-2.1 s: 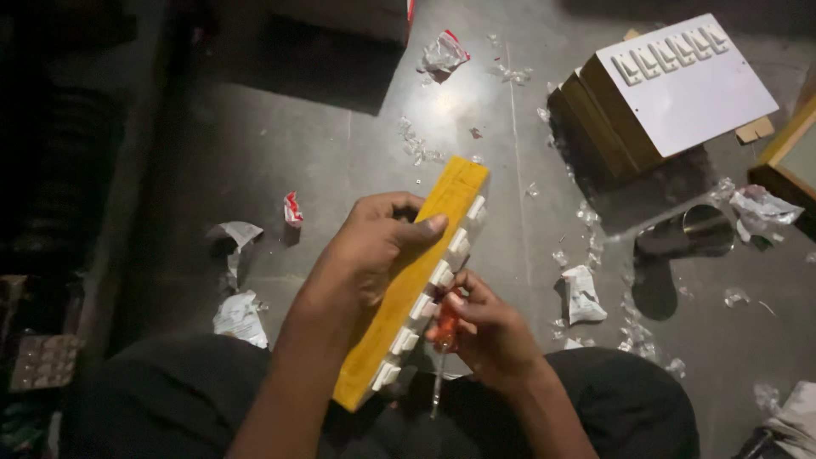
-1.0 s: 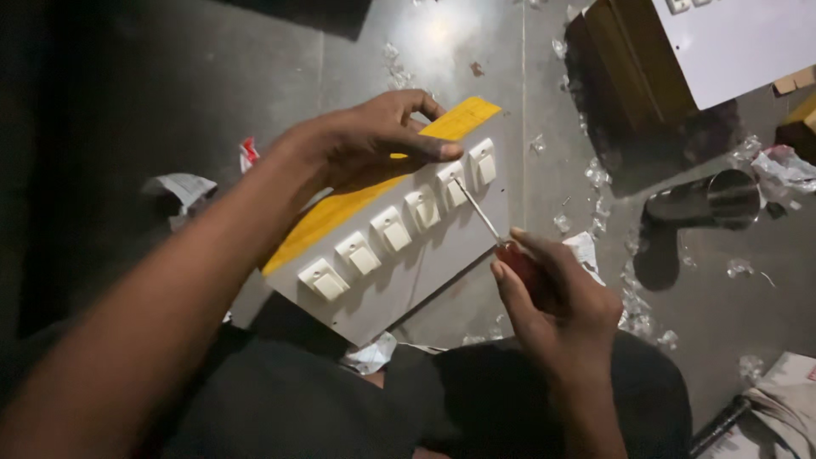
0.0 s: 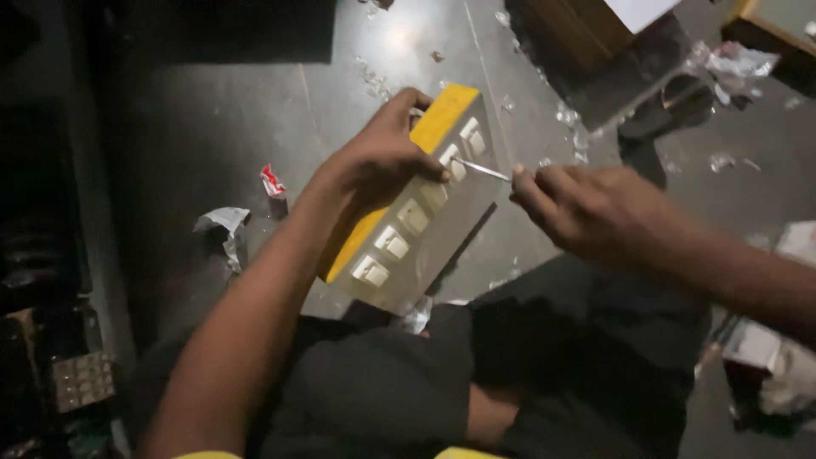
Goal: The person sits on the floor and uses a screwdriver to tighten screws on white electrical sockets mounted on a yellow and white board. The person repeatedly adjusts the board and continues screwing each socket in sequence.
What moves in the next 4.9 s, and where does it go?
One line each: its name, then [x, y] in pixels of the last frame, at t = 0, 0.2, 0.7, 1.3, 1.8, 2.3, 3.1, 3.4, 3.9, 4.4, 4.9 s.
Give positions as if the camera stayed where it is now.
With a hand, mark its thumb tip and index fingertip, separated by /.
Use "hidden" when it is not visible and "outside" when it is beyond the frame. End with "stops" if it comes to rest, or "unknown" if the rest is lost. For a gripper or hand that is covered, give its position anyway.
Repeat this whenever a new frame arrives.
yellow and white switchboard: [414, 204] [414, 203] [421, 190] [434, 212] [426, 223] [419, 222] [425, 223] [426, 217] [419, 218] [424, 219] [440, 220]
red-handled screwdriver: [513, 180] [511, 175] [508, 158] [539, 182] [531, 195] [520, 195] [527, 202] [526, 188] [520, 202] [528, 235] [523, 233]
left hand: [447, 173]/[437, 110] [442, 170]/[432, 106] [450, 156]/[421, 86] [463, 186]/[451, 128] [465, 197]/[458, 149] [456, 191]/[447, 147] [459, 197]/[441, 148] [460, 186]/[448, 140] [447, 188]/[432, 147] [452, 178]/[441, 166] [474, 175]/[459, 167]
right hand: [535, 205]/[525, 173] [517, 178]/[521, 181] [515, 167]/[526, 168] [550, 197]/[541, 164] [524, 217]/[536, 209] [540, 214]/[526, 183] [523, 217]/[536, 219] [538, 205]/[545, 186] [513, 209]/[528, 209] [530, 251]/[544, 231] [523, 246]/[531, 231]

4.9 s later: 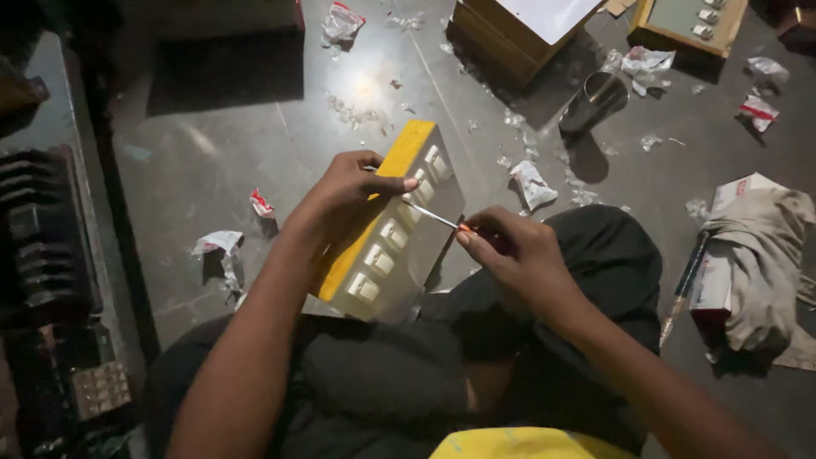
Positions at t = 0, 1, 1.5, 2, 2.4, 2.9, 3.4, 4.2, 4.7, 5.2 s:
red-handled screwdriver: [460, 228] [467, 224] [468, 207] [466, 199] [465, 197] [464, 204] [477, 213] [471, 214] [460, 217] [449, 215]
right hand: [461, 239]/[468, 226] [473, 232]/[476, 229] [474, 213]/[486, 209] [465, 211]/[483, 190] [462, 204]/[489, 194] [468, 208]/[492, 225] [462, 222]/[483, 199] [470, 219]/[486, 229] [466, 232]/[474, 221] [458, 231]/[472, 214]

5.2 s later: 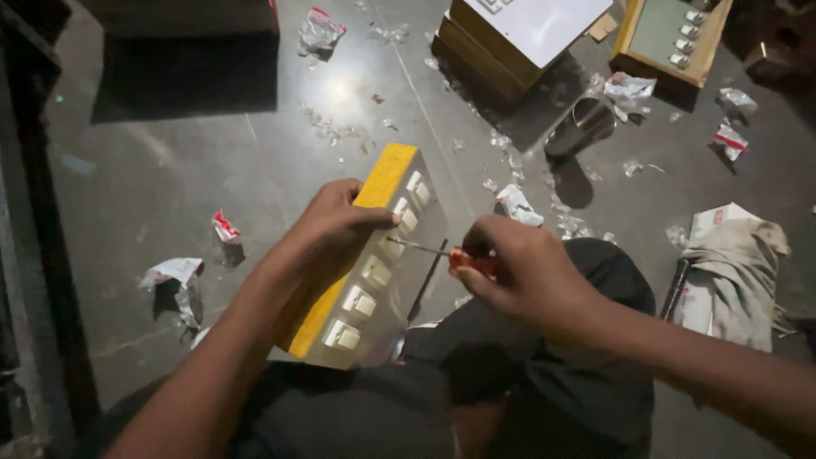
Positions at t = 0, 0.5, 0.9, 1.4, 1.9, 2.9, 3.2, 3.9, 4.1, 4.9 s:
red-handled screwdriver: [450, 255] [445, 267] [451, 271] [450, 271] [454, 278] [461, 280] [464, 288] [464, 286] [467, 277] [469, 291]
left hand: [397, 219]/[387, 210] [391, 223]/[384, 215] [393, 230]/[388, 219] [384, 226]/[371, 213] [385, 224]/[380, 231] [407, 221]/[400, 220] [406, 229]/[406, 231] [409, 228]/[405, 234] [410, 235]/[409, 234] [416, 237]/[421, 235]
right hand: [461, 273]/[475, 254] [437, 282]/[455, 269] [447, 289]/[470, 287] [450, 288]/[462, 270] [463, 291]/[465, 273] [462, 301]/[478, 288] [455, 299]/[471, 278] [455, 307]/[472, 285] [471, 288]/[482, 283] [472, 294]/[483, 293]

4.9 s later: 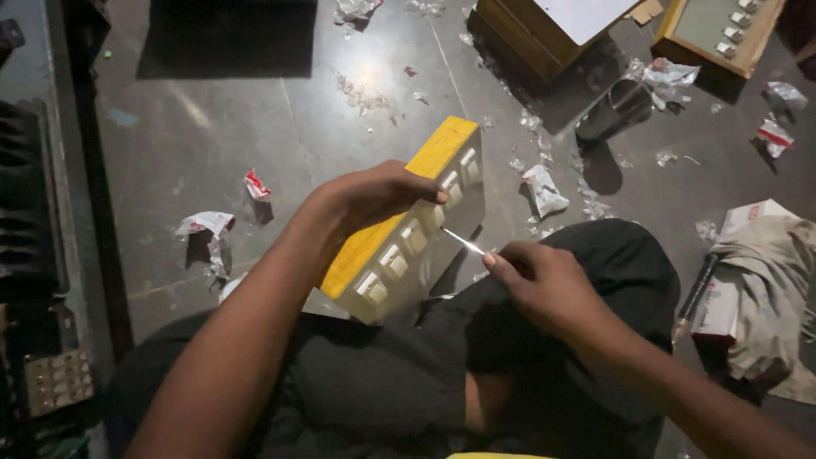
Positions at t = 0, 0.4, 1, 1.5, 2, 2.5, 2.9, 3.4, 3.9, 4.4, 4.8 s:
yellow and white switchboard: [408, 224] [410, 223] [406, 223] [409, 223] [398, 228] [396, 227] [396, 231] [391, 228] [384, 228] [398, 230] [405, 231]
red-handled screwdriver: [488, 258] [493, 257] [492, 258] [492, 255] [484, 261] [484, 254] [484, 257] [479, 249] [467, 253] [480, 273] [466, 264]
left hand: [441, 198]/[445, 200] [442, 195]/[446, 200] [434, 200]/[440, 200] [434, 203]/[440, 203] [428, 203]/[430, 205] [420, 209]/[423, 206] [426, 203]/[424, 205] [418, 202]/[417, 202] [421, 207]/[403, 191] [429, 203]/[403, 206] [430, 200]/[411, 204]
right hand: [492, 259]/[501, 261] [499, 263]/[503, 268] [492, 270]/[508, 254] [503, 275]/[507, 256] [476, 270]/[492, 253] [488, 256]/[497, 267] [490, 271]/[496, 251] [480, 265]/[496, 250] [473, 254]/[488, 270] [487, 289]/[497, 268] [471, 277]/[474, 256]

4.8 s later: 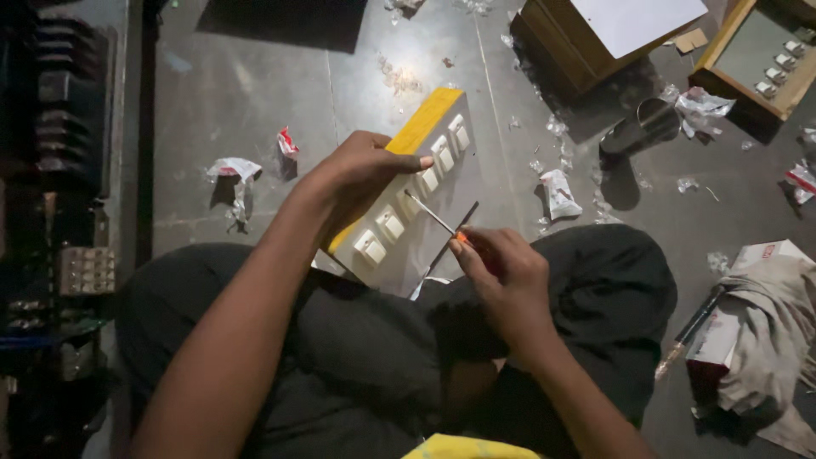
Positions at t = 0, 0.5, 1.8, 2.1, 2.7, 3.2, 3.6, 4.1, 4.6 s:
red-handled screwdriver: [456, 235] [470, 216] [471, 214] [480, 214] [477, 219] [471, 217] stops
right hand: [459, 247]/[466, 229] [477, 223]/[484, 218] [474, 221]/[500, 214] [483, 230]/[507, 210] [487, 225]/[501, 245] [471, 228]/[477, 230] [469, 230]/[479, 223] [485, 239]/[487, 211] [480, 246]/[470, 197]

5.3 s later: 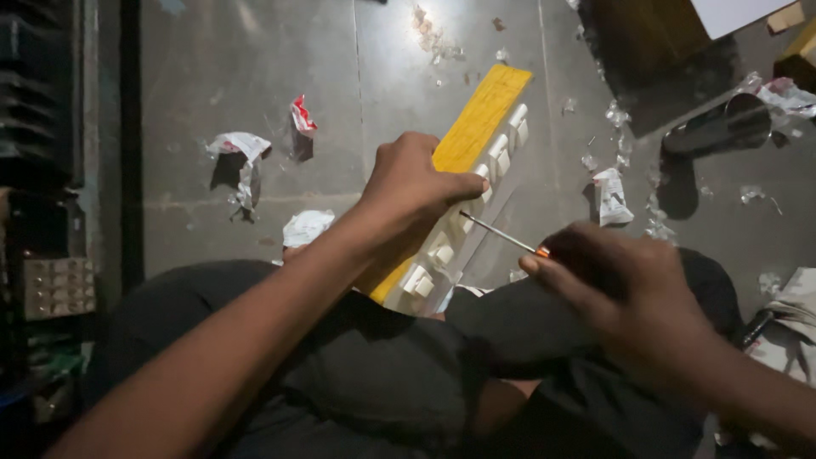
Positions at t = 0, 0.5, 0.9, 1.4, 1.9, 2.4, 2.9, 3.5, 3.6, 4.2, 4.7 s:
red-handled screwdriver: [537, 252] [532, 244] [521, 261] [532, 272] [522, 268] [535, 274] [535, 272] [545, 268] [542, 263] [533, 255] [543, 246]
left hand: [479, 183]/[451, 180] [476, 180]/[451, 180] [477, 188]/[453, 182] [474, 185]/[461, 161] [476, 179]/[459, 181] [487, 186]/[468, 185] [491, 189]/[473, 178] [488, 184]/[466, 180] [487, 182]/[471, 181] [492, 186]/[475, 183] [488, 177]/[464, 179]
right hand: [536, 271]/[555, 264] [540, 271]/[543, 232] [527, 260]/[531, 281] [534, 292]/[542, 265] [524, 284]/[531, 265] [548, 306]/[543, 279] [542, 287]/[543, 269] [550, 284]/[550, 270] [551, 280]/[553, 265] [547, 286]/[545, 268] [552, 265]/[551, 248]

